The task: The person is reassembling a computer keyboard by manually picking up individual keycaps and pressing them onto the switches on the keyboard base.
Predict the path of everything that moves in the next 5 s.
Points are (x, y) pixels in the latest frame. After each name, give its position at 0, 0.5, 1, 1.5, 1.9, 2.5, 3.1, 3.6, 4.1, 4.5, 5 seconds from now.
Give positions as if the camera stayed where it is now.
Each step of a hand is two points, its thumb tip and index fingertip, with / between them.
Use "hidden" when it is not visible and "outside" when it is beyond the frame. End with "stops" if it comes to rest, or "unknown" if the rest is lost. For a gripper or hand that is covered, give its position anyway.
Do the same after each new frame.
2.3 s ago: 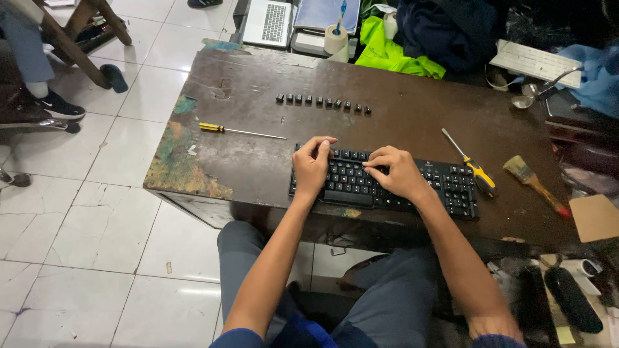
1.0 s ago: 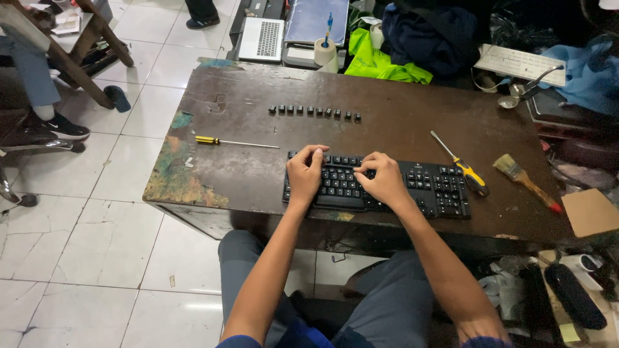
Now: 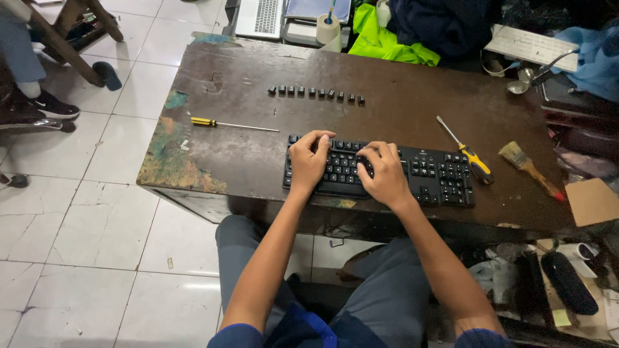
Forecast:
black keycap: (362, 100) (362, 100) (357, 100) (354, 144) (349, 154) stops
left hand: (324, 135)/(334, 136) (335, 139)/(340, 138) (328, 136)/(334, 135) (328, 137)/(336, 136) (326, 136)/(333, 135) (300, 125)/(304, 120) (286, 120)/(295, 122) (293, 124)/(300, 128) stops
right hand: (359, 165)/(360, 156) (370, 125)/(369, 121) (358, 106)/(354, 94) (354, 145)/(351, 139) (352, 160)/(349, 157) (352, 158)/(351, 157) stops

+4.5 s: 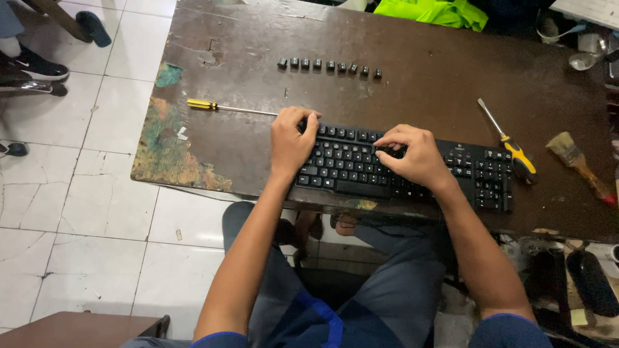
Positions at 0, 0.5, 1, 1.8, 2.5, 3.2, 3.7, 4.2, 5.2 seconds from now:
left hand: (314, 113)/(320, 119) (313, 114)/(320, 119) (315, 116)/(320, 121) (315, 116)/(320, 121) (314, 115)/(321, 120) (346, 141)/(347, 129) (371, 163)/(376, 151) (369, 162)/(386, 135) (367, 168)/(373, 154)
right hand: (379, 153)/(377, 144) (375, 151)/(376, 147) (380, 156)/(377, 146) (386, 148)/(379, 142) (379, 147)/(376, 145) (380, 147)/(377, 142) (380, 150)/(378, 144) (395, 126)/(391, 123) (374, 84)/(371, 68)

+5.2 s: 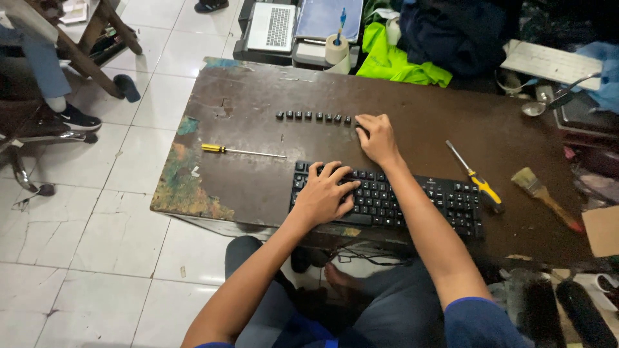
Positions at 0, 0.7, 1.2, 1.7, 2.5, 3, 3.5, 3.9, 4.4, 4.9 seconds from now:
black keycap: (358, 123) (363, 127) (365, 126) (363, 169) (358, 172) (358, 174) (359, 174) (359, 174) (351, 182) (349, 182)
left hand: (350, 198)/(355, 186) (351, 198)/(356, 186) (351, 197)/(357, 183) (351, 196)/(355, 185) (347, 200)/(356, 185) (347, 200)/(354, 185) (346, 199)/(356, 181) (347, 197)/(352, 179) (335, 184)/(341, 172) (335, 185)/(341, 172)
right hand: (357, 129)/(354, 117) (362, 132)/(361, 124) (363, 129)/(361, 120) (362, 172)/(362, 164) (358, 176)/(357, 169) (359, 176)/(358, 171) (360, 176)/(358, 169) (359, 177)/(358, 170) (354, 184)/(352, 181) (351, 183)/(351, 182)

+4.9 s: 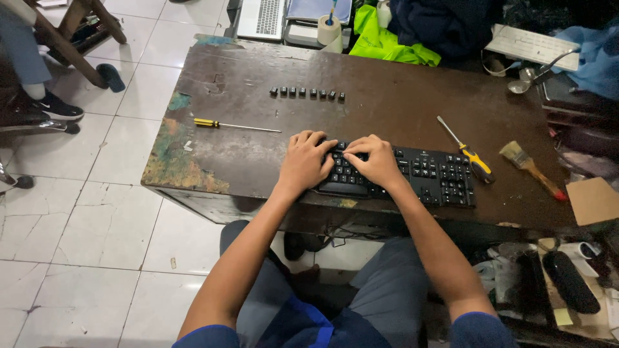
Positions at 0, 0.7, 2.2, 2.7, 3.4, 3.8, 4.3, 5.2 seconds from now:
black keycap: (341, 96) (341, 96) (341, 96) (341, 96) (342, 96) (343, 96) (338, 147) (337, 153)
right hand: (346, 156)/(346, 154) (345, 158)/(345, 150) (363, 132)/(362, 126) (350, 100)/(352, 86) (342, 99)/(344, 90) (343, 100)/(344, 92) (341, 154)/(344, 145) (341, 160)/(341, 151)

